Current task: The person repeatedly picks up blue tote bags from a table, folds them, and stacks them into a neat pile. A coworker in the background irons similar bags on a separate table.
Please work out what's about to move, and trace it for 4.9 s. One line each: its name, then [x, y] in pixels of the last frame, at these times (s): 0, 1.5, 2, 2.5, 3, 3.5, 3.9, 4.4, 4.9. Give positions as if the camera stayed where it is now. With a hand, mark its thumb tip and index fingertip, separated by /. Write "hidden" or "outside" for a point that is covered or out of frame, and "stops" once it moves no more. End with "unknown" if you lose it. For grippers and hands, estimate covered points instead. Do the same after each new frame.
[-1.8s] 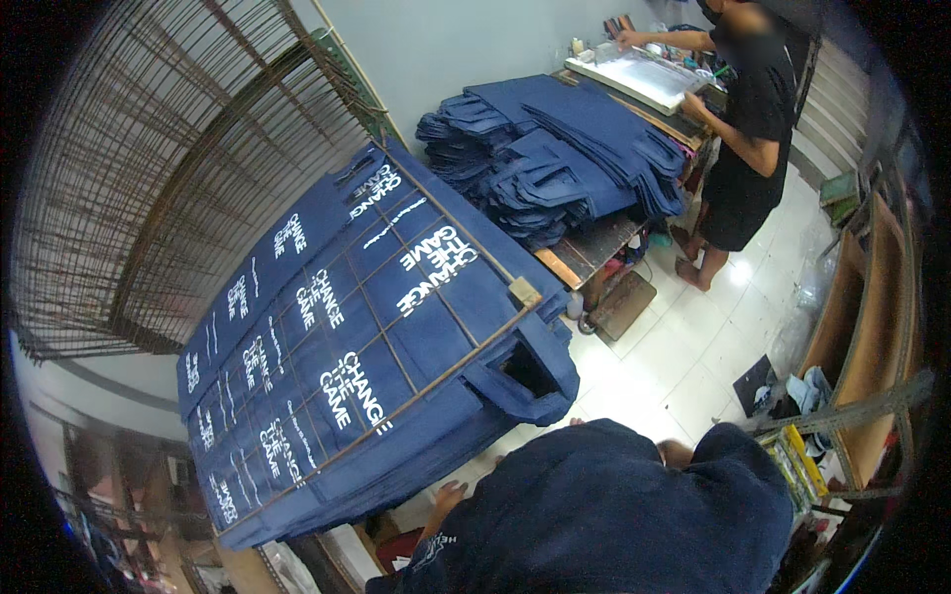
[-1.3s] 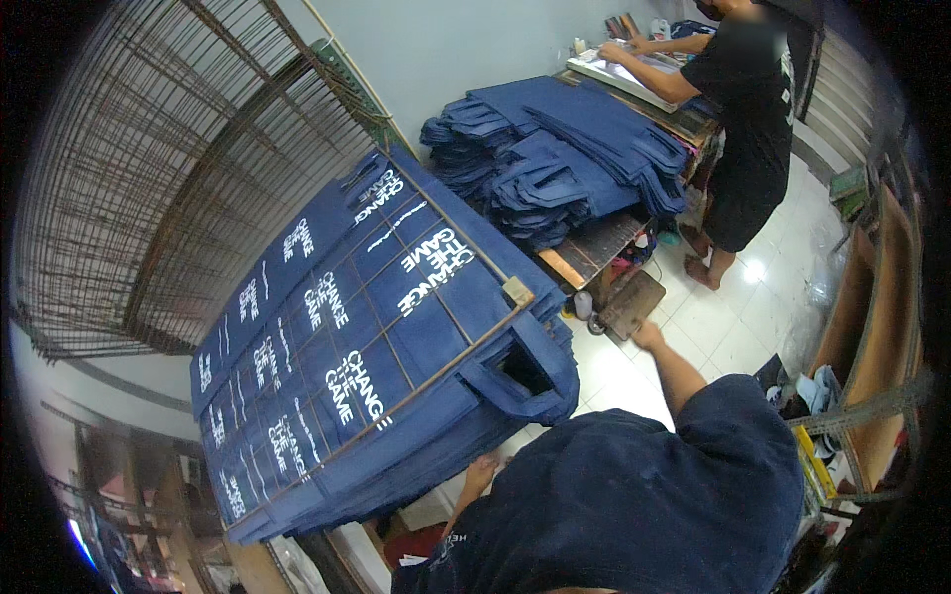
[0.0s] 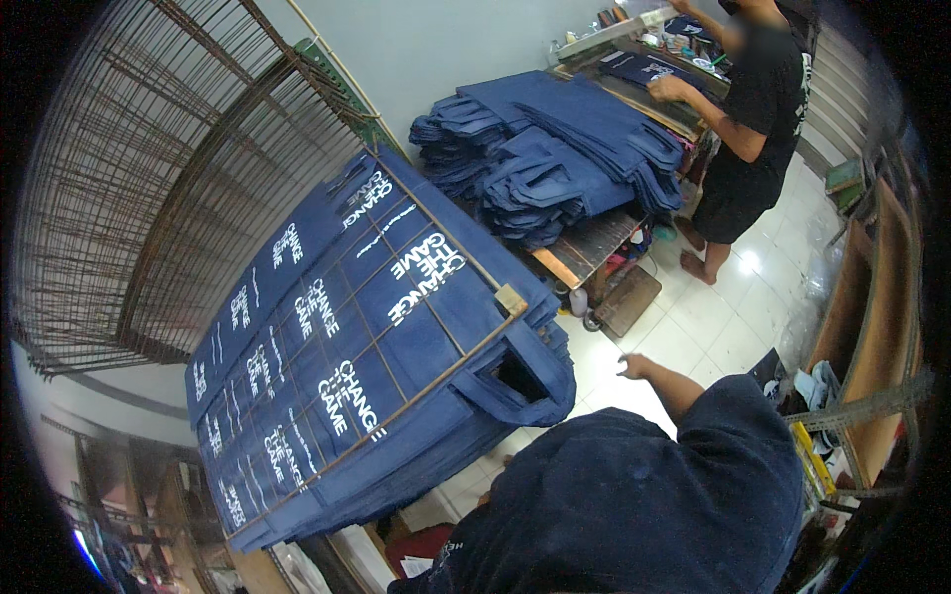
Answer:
navy printed tote bag: [639, 68] [540, 70] [477, 137] [296, 215] [165, 370] [160, 417] [211, 437] stops
left hand: [494, 481]/[486, 476] [340, 405]/[312, 377] [238, 123]/[267, 108] [76, 273]/[104, 231] [104, 424]/[107, 418] [140, 448]/[135, 439] [209, 477]/[204, 473] stops
right hand: [614, 376]/[616, 361] [536, 21]/[534, 4] outside [448, 379]/[433, 264] [188, 374]/[181, 336] [191, 401]/[182, 372] [241, 430]/[234, 409] stops

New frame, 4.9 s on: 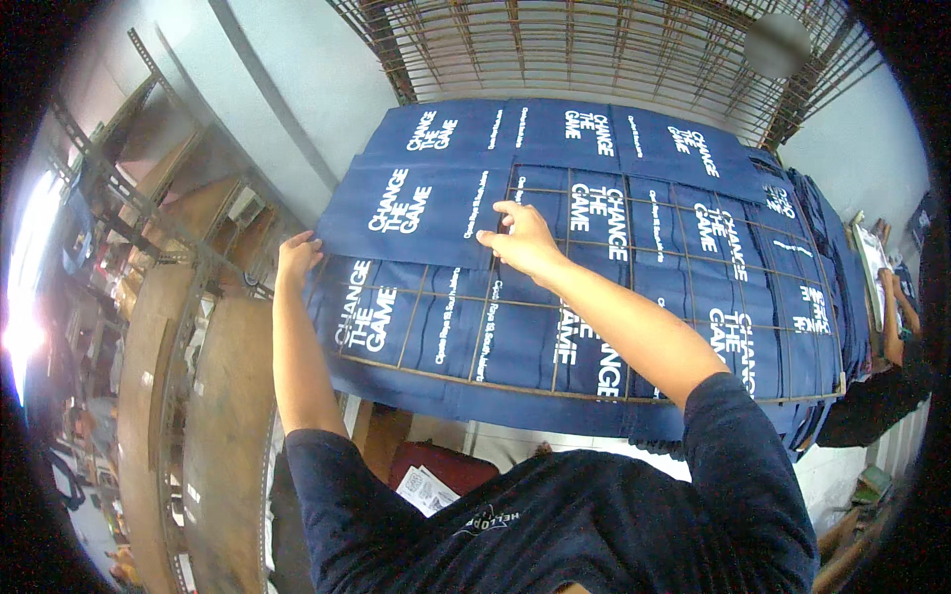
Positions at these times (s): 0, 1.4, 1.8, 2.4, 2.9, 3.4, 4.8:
navy printed tote bag: hidden hidden [840, 274] [873, 277] [915, 326] [896, 297] [368, 326]
left hand: [317, 243]/[313, 232] [505, 468]/[499, 465] [482, 498]/[476, 497] [525, 488]/[507, 478] [894, 308]/[885, 250] unknown
right hand: [485, 236]/[499, 206] [849, 389]/[834, 387] [850, 340]/[826, 341] [892, 265]/[894, 248] unknown

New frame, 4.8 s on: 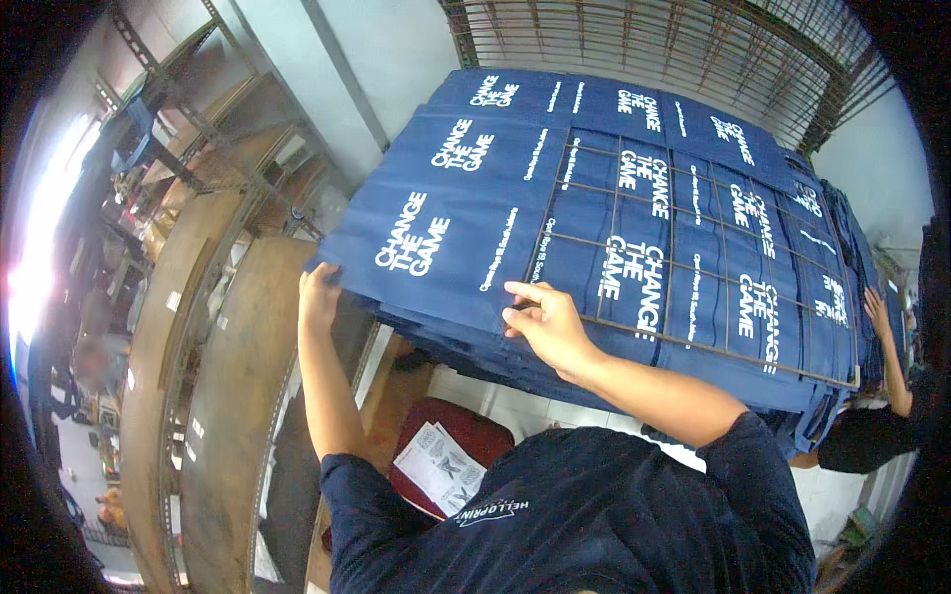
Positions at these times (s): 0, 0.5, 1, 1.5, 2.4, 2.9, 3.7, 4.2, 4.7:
left hand: [333, 265]/[334, 254] [336, 255]/[331, 243] [296, 296]/[271, 309] [512, 440]/[504, 425] [589, 444]/[582, 437] [588, 442]/[583, 431] [581, 455]/[575, 446] [586, 451]/[582, 443] [577, 455]/[574, 453]
right hand: [508, 313]/[506, 288] [509, 301]/[508, 277] [634, 352]/[630, 323] [819, 366]/[819, 354] [717, 514]/[717, 511] [751, 476]/[756, 474] [739, 479]/[742, 470] [736, 490]/[739, 483] [734, 495]/[739, 488]

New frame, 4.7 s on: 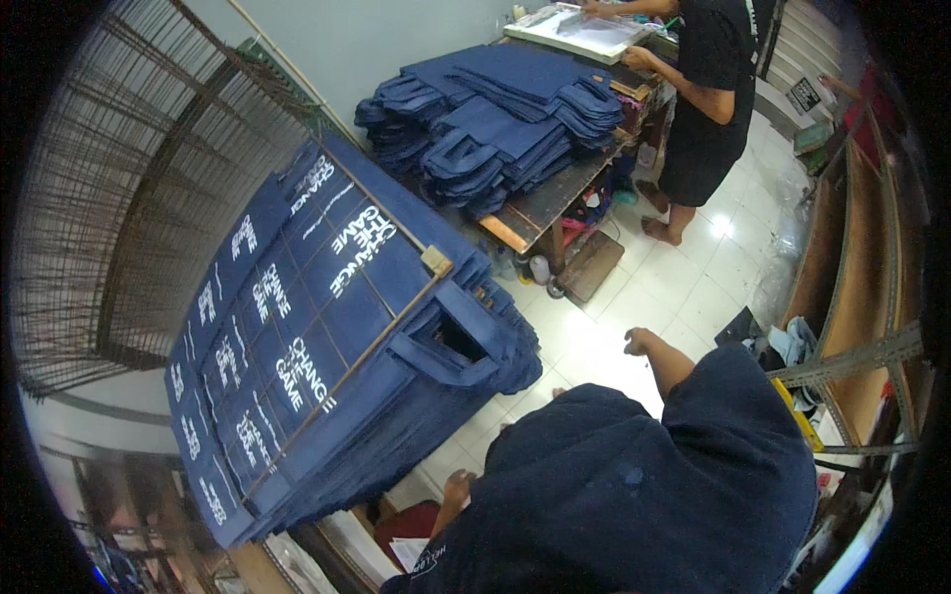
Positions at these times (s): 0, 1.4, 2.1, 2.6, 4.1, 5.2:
navy printed tote bag: [601, 43] [601, 43] [601, 43] [601, 43] [468, 58] [130, 402]
right hand: [625, 353]/[627, 338] [609, 339]/[608, 330] [619, 359]/[617, 359] [599, 171]/[580, 185] outside [150, 254]/[150, 253]

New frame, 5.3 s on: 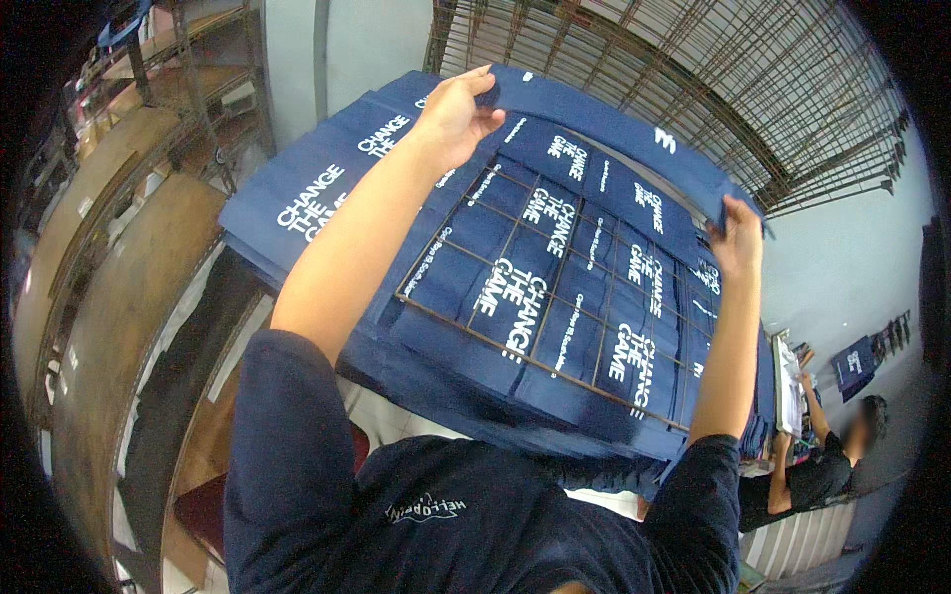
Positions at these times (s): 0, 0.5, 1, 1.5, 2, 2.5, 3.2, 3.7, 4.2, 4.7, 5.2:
navy printed tote bag: [624, 126] [542, 218] [543, 219] [544, 217] stops
navy printed tote bag: hidden hidden hidden hidden hidden hidden [743, 395] [774, 378] [787, 356] [602, 288] [507, 312]
left hand: [487, 78]/[501, 71] [452, 194]/[450, 180] [448, 195]/[447, 193] [445, 194]/[443, 193] [447, 193]/[443, 189] [265, 221]/[253, 200] [337, 463]/[330, 457] [641, 464]/[652, 443] [653, 340]/[716, 354] [434, 226]/[462, 190] [373, 293]/[371, 280]
right hand: [728, 197]/[725, 193] [625, 274]/[634, 275] [622, 278]/[632, 281] [615, 281]/[625, 283] [618, 271]/[622, 279] [761, 369]/[755, 364] [728, 437]/[708, 441] [797, 396]/[797, 392] [854, 412]/[857, 392] [727, 362]/[741, 338] [598, 399]/[613, 388]

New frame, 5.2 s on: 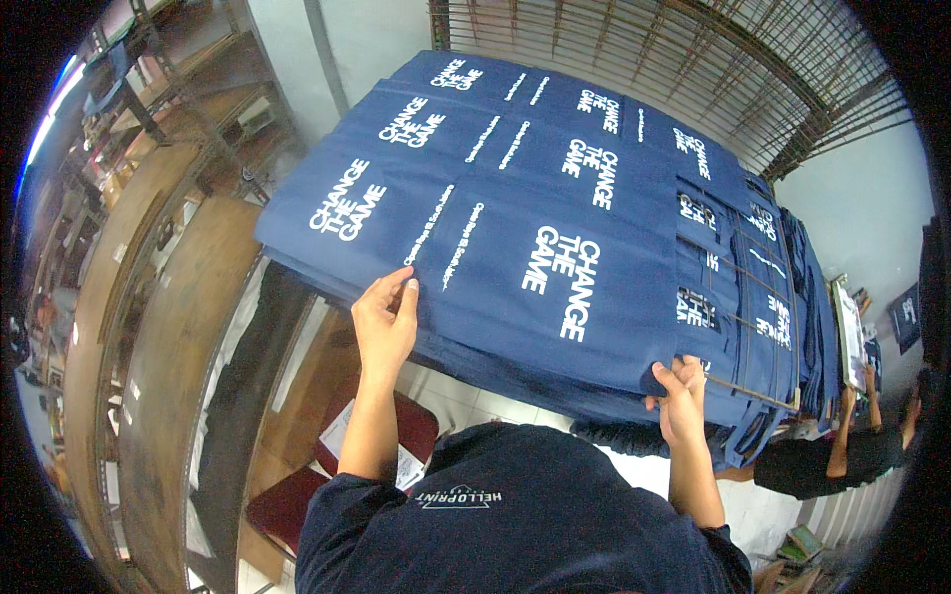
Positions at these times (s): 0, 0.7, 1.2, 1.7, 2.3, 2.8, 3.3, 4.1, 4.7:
navy printed tote bag: hidden hidden hidden hidden hidden [860, 368] [860, 368] [839, 315] [812, 353]
left hand: [412, 283]/[408, 269] [410, 276]/[406, 267] [390, 287]/[367, 265] [497, 418]/[494, 408] [502, 459]/[498, 448] [510, 456]/[499, 451] [509, 489]/[496, 479] [799, 441]/[791, 424] [806, 361]/[809, 353]
right hand: [657, 366]/[672, 353] [653, 366]/[663, 360] [673, 412]/[694, 410] [620, 510]/[628, 514] [693, 480]/[696, 477] [731, 459]/[722, 459] [818, 410]/[798, 392] [860, 336]/[859, 335] [892, 397]/[893, 379]

